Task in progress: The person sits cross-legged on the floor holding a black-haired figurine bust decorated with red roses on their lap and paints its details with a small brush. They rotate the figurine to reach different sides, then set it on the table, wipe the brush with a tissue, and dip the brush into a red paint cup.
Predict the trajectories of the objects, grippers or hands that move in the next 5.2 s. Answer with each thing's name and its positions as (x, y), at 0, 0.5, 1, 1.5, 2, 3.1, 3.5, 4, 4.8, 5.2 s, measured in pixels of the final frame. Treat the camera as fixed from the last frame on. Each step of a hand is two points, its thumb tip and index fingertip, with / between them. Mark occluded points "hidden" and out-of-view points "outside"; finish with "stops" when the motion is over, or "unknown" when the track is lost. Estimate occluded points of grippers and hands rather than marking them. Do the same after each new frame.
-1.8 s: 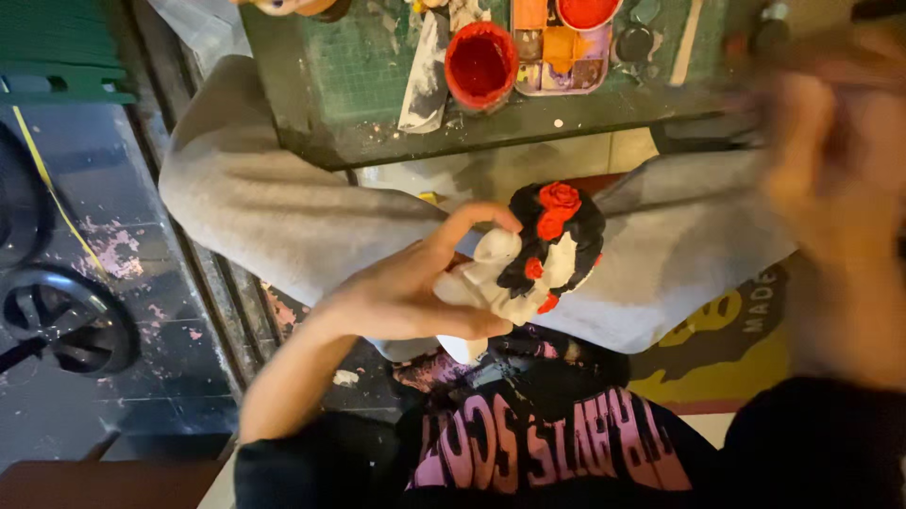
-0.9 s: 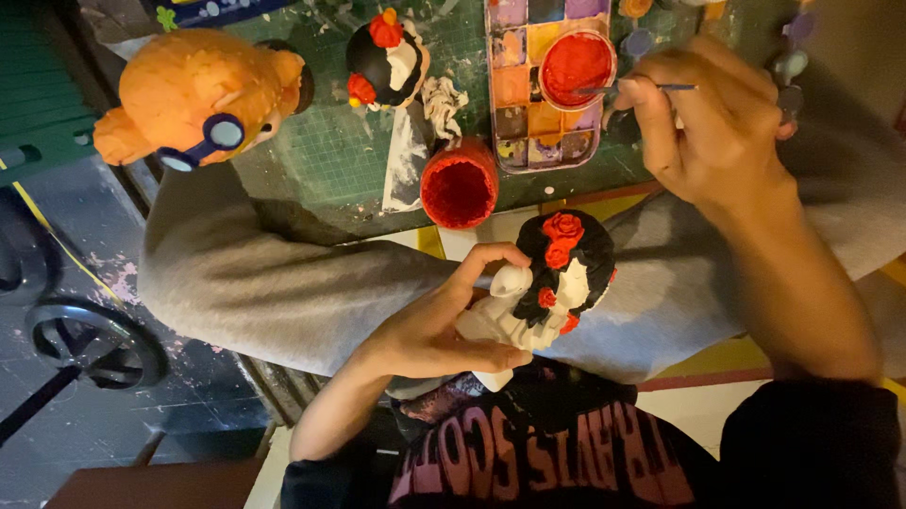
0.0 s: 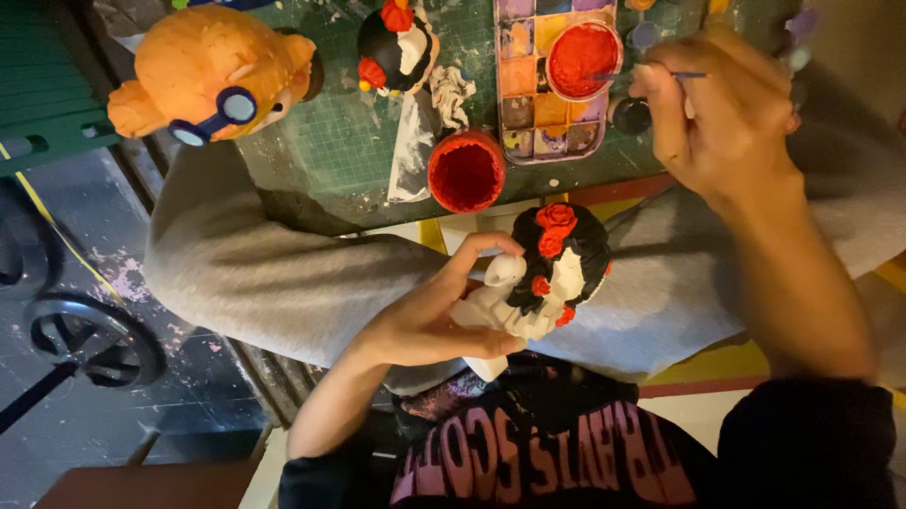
black-haired figurine with red roses: (535, 286) (541, 302) (537, 442) outside outside outside outside outside outside outside
thin blue paintbrush: (651, 75) (796, 120) (795, 370) outside outside outside outside outside outside outside
left hand: (512, 352)/(519, 253) (514, 363)/(524, 259) (507, 484)/(539, 392) outside outside outside outside outside outside outside
right hand: (655, 66)/(657, 80) (836, 127)/(804, 134) outside/(856, 335) outside outside outside outside outside outside outside

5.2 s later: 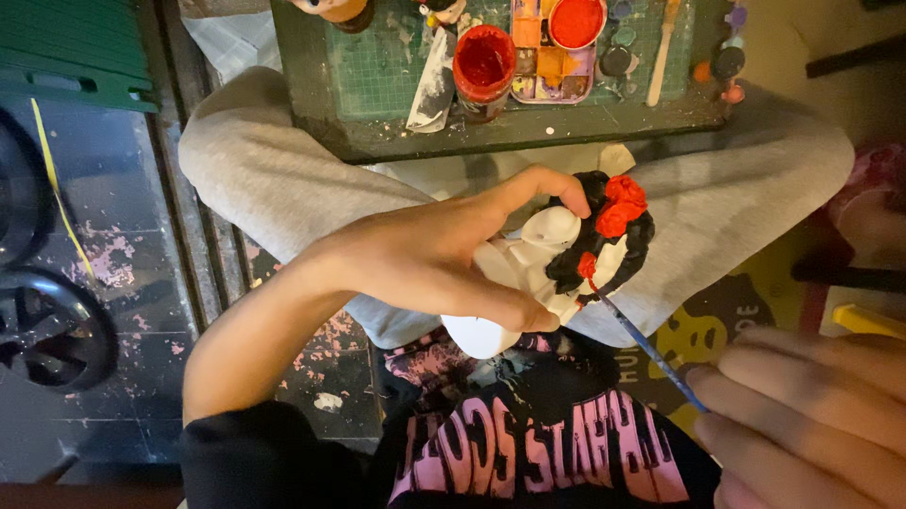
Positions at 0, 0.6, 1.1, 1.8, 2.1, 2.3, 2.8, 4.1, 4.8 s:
thin blue paintbrush: (677, 379) (679, 381) (685, 380) (728, 375) (725, 368) (726, 369) (720, 366) (706, 381) (696, 374)
left hand: (537, 327)/(588, 217) (531, 331)/(587, 222) (532, 334)/(588, 223) (533, 327)/(585, 216) (534, 315)/(584, 206) (534, 318)/(585, 208) (530, 315)/(582, 207) (523, 316)/(582, 212) (518, 312)/(575, 210)
right hand: (709, 481)/(706, 414) (713, 491)/(710, 424) (715, 476)/(711, 419) (770, 455)/(765, 419) (773, 412)/(773, 394) (767, 423)/(765, 393) (751, 435)/(738, 386) (716, 424)/(712, 391) (739, 432)/(731, 386)

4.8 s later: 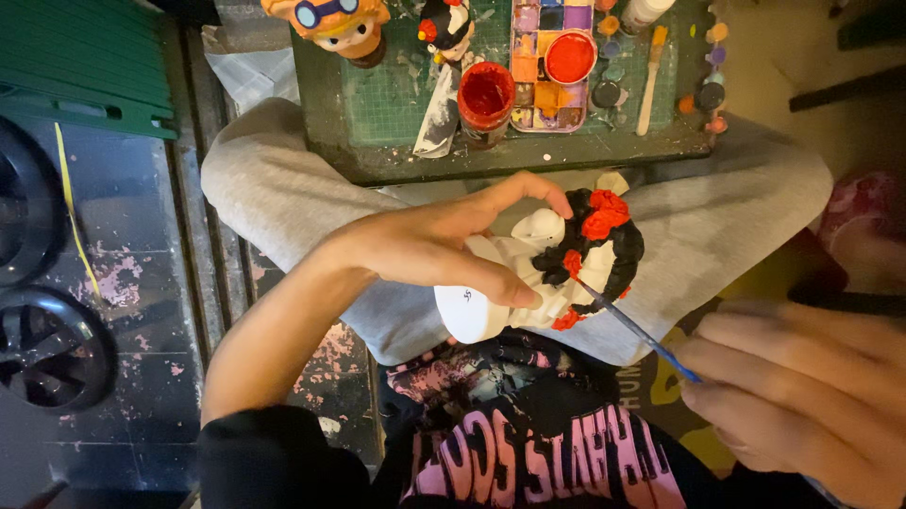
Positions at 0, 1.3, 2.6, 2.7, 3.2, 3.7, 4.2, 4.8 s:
black-haired figurine with red roses: (552, 264) (566, 302) (565, 301) (565, 302) (564, 306) (562, 300) stops
thin blue paintbrush: (679, 366) (706, 267) (704, 304) (702, 310) (725, 314) (711, 315) stops
left hand: (517, 307)/(566, 218) (473, 274)/(544, 232) (478, 275)/(541, 226) (479, 276)/(542, 226) (477, 283)/(545, 231) (477, 280)/(540, 229) (470, 280)/(535, 229) (478, 286)/(538, 225)
right hand: (721, 420)/(709, 373) (781, 276)/(721, 259) (789, 328)/(738, 309) (779, 332)/(734, 316) (779, 325)/(743, 312) (762, 323)/(729, 313) (761, 324)/(726, 315) (754, 321)/(725, 316)

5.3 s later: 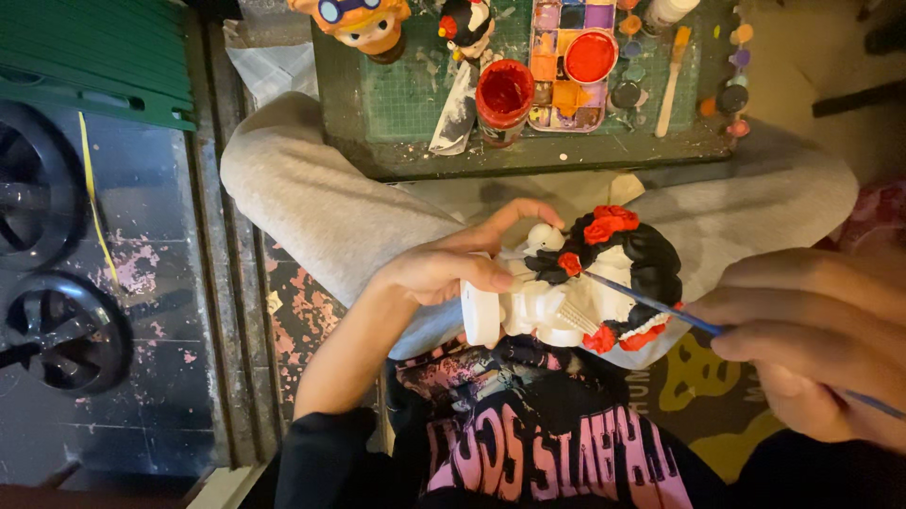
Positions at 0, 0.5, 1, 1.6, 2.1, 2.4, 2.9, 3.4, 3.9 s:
black-haired figurine with red roses: (578, 287) (571, 283) (579, 243) (571, 233) (566, 234) (564, 238) (566, 238) (566, 242) (567, 247)
thin blue paintbrush: (736, 339) (713, 337) (735, 318) (697, 334) (687, 326) (683, 324) (710, 355) (697, 356) (698, 333)
left hand: (506, 288)/(555, 222) (505, 295)/(555, 226) (524, 335)/(520, 225) (561, 355)/(509, 276) (558, 358)/(510, 280) (556, 360)/(507, 285) (557, 358)/(507, 288) (556, 363)/(506, 293) (556, 370)/(506, 296)
right hand: (742, 338)/(727, 327) (719, 338)/(702, 321) (831, 329)/(809, 318) (745, 347)/(724, 332) (734, 342)/(712, 323) (729, 341)/(708, 320) (745, 360)/(734, 349) (734, 361)/(724, 350) (743, 343)/(727, 328)

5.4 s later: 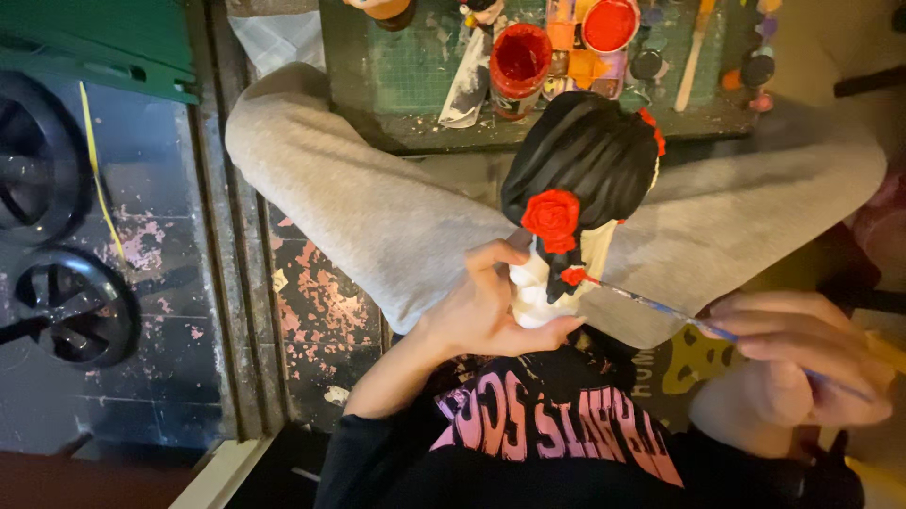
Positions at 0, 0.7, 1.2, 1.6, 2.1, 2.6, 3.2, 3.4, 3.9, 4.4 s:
black-haired figurine with red roses: (575, 206) (567, 199) (565, 206) (548, 208) (555, 209) (559, 210) (560, 212) (559, 212) stops
thin blue paintbrush: (725, 335) (702, 353) (713, 367) (704, 371) (703, 371) (701, 371) (714, 376) (714, 374) (710, 369) (725, 369)
left hand: (565, 327)/(517, 259) (566, 317)/(520, 253) (579, 314)/(562, 274) (569, 282)/(564, 251) (562, 289)/(559, 247) (556, 292)/(558, 244) (553, 291)/(552, 248) (551, 289)/(552, 248) (551, 289)/(551, 245) (540, 284)/(552, 245)
right hand: (756, 337)/(746, 327) (733, 369)/(722, 346) (755, 394)/(746, 371) (731, 385)/(731, 374) (709, 386)/(718, 370) (709, 380)/(716, 370) (743, 408)/(738, 377) (748, 408)/(728, 367) (742, 388)/(722, 348) (755, 401)/(734, 357)

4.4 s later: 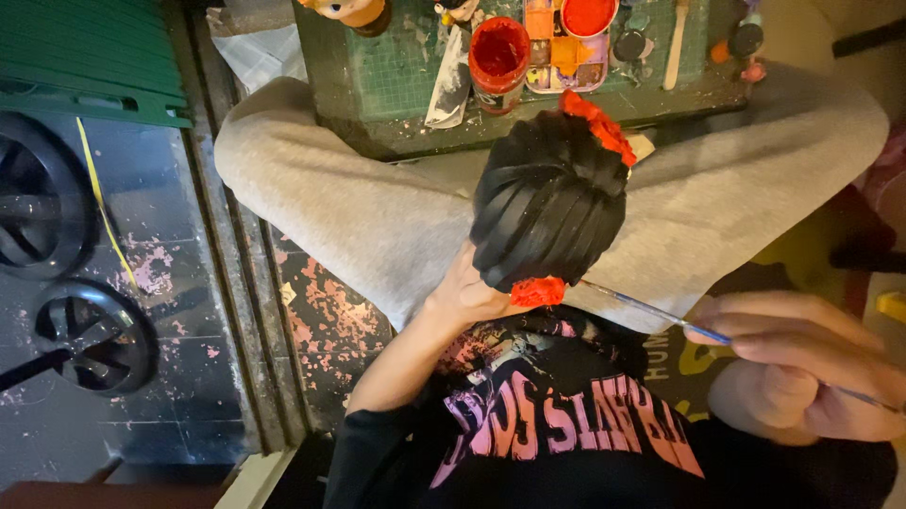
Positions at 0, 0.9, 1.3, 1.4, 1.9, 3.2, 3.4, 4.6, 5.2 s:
black-haired figurine with red roses: (549, 202) (546, 203) (544, 200) (542, 197) (556, 177) (538, 137) (549, 147) (557, 167) (560, 169)
thin blue paintbrush: (736, 344) (723, 341) (718, 348) (725, 339) (697, 206) (717, 390) (711, 380) (744, 384) (744, 371)
left hand: (542, 273)/(550, 232) (556, 282)/(549, 236) (571, 280)/(556, 241) (571, 293)/(564, 248) (581, 273)/(535, 198) (591, 254)/(520, 164) (582, 270)/(517, 182) (585, 278)/(516, 196) (593, 278)/(520, 206)
right hand: (769, 375)/(746, 331) (757, 373)/(725, 317) (753, 370)/(744, 326) (773, 374)/(758, 333) (683, 285)/(684, 258) (803, 478)/(757, 401) (781, 466)/(725, 377) (849, 467)/(755, 368) (827, 425)/(762, 354)

